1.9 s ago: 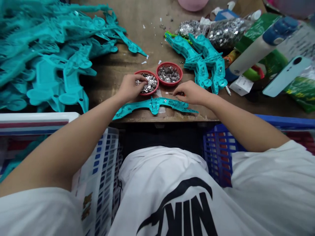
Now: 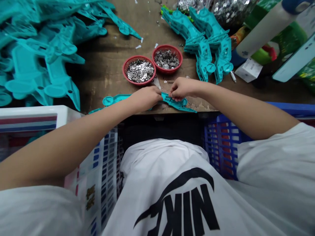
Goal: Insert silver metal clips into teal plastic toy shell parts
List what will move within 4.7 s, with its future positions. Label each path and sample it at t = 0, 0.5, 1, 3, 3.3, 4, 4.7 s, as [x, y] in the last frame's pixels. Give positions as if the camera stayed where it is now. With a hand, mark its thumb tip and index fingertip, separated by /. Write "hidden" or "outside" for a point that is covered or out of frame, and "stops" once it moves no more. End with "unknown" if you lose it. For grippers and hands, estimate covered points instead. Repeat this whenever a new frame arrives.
right hand: [166, 100]/[168, 99] [170, 97]/[168, 98] [171, 96]/[167, 98] [166, 104]/[164, 105] [168, 103]/[166, 105] stops

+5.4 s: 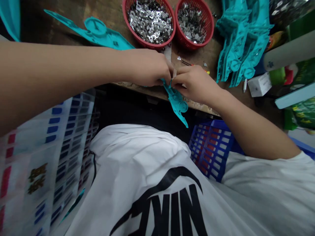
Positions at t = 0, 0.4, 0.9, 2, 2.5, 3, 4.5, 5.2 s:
teal plastic toy shell: [148, 69] [148, 70] [146, 73] [143, 74] [146, 72] [146, 71] [145, 78] [154, 69]
small red and yellow screwdriver: [193, 66] [193, 66] [193, 66] [177, 78] [189, 68] [177, 78] [201, 57] [201, 57]
left hand: [163, 80]/[167, 86] [161, 80]/[164, 83] [161, 76]/[162, 78] [155, 73]/[157, 78] [157, 74]/[170, 72] [159, 74]/[159, 80] [158, 68]/[157, 75] [157, 52]/[162, 50]
right hand: [171, 87]/[167, 90] [169, 84]/[166, 89] [194, 68]/[189, 66] [177, 81]/[175, 81] [192, 70]/[188, 69] [180, 84]/[176, 83] [173, 92]/[171, 88] [176, 88]/[174, 71]

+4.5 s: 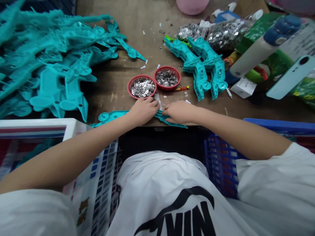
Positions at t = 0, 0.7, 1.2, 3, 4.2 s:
teal plastic toy shell: [148, 115] [152, 108] [157, 89] [138, 70] [138, 70]
left hand: [152, 108]/[154, 111] [148, 100]/[153, 97] [135, 97]/[138, 88] unknown
right hand: [167, 119]/[166, 116] [169, 115]/[165, 104] [186, 88]/[185, 80] [178, 108]/[167, 92] [166, 81]/[164, 82]

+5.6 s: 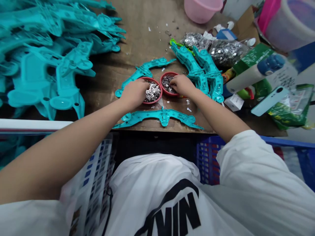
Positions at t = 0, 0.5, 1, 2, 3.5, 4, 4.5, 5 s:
small silver metal clip: hidden hidden hidden hidden hidden [161, 95] [172, 104] [171, 105]
left hand: [141, 91]/[148, 92] [141, 88]/[145, 91] [149, 91]/[149, 92] [147, 91]/[146, 91] [147, 88]/[147, 87] [166, 96]/[160, 89] [171, 110]/[172, 109] [166, 116]/[173, 115]
right hand: [172, 85]/[167, 86] [177, 84]/[175, 84] [178, 108]/[181, 106] [177, 116]/[181, 112] [183, 113]/[178, 112] [175, 104]/[171, 97] [173, 102]/[169, 101] [171, 106]/[164, 107]

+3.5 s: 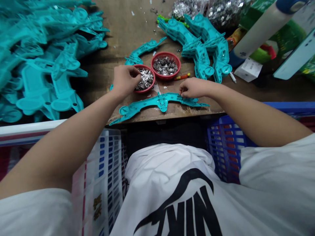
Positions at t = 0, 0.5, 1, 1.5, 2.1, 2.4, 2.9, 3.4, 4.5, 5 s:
teal plastic toy shell: [162, 101] [162, 101] [162, 101] [162, 101] [160, 104] [160, 103] [159, 103] [151, 106] [147, 106] [148, 106]
small red and yellow screwdriver: [182, 77] [182, 77] [182, 77] [182, 77] [182, 77] [182, 77] [182, 77] [178, 83] [170, 102] [171, 104]
small silver metal clip: hidden [154, 80] [166, 87] [165, 88] hidden hidden hidden hidden hidden hidden
left hand: [140, 77]/[140, 76] [158, 79]/[151, 74] [167, 94]/[167, 92] [162, 101]/[171, 98] [167, 110]/[168, 111] [165, 109]/[166, 110] [165, 108]/[164, 110] [157, 108]/[159, 105] [154, 104]/[154, 104] unknown
right hand: [184, 95]/[179, 96] [171, 87]/[166, 81] [167, 84]/[164, 84] [165, 88]/[160, 92] [178, 95]/[173, 99] [176, 99]/[172, 103] [172, 99]/[170, 99] [180, 83]/[177, 82] [175, 104]/[168, 103] [169, 106]/[169, 104]

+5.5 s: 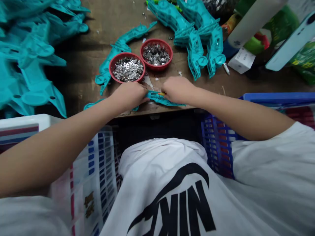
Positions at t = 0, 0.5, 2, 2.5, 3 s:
teal plastic toy shell: [139, 99] [140, 99] hidden [100, 4] [119, 43]
small red and yellow screwdriver: [161, 94] [175, 62] stops
right hand: [164, 95]/[163, 94] [159, 100]/[157, 98] [162, 83]/[156, 82] outside outside/[183, 9]

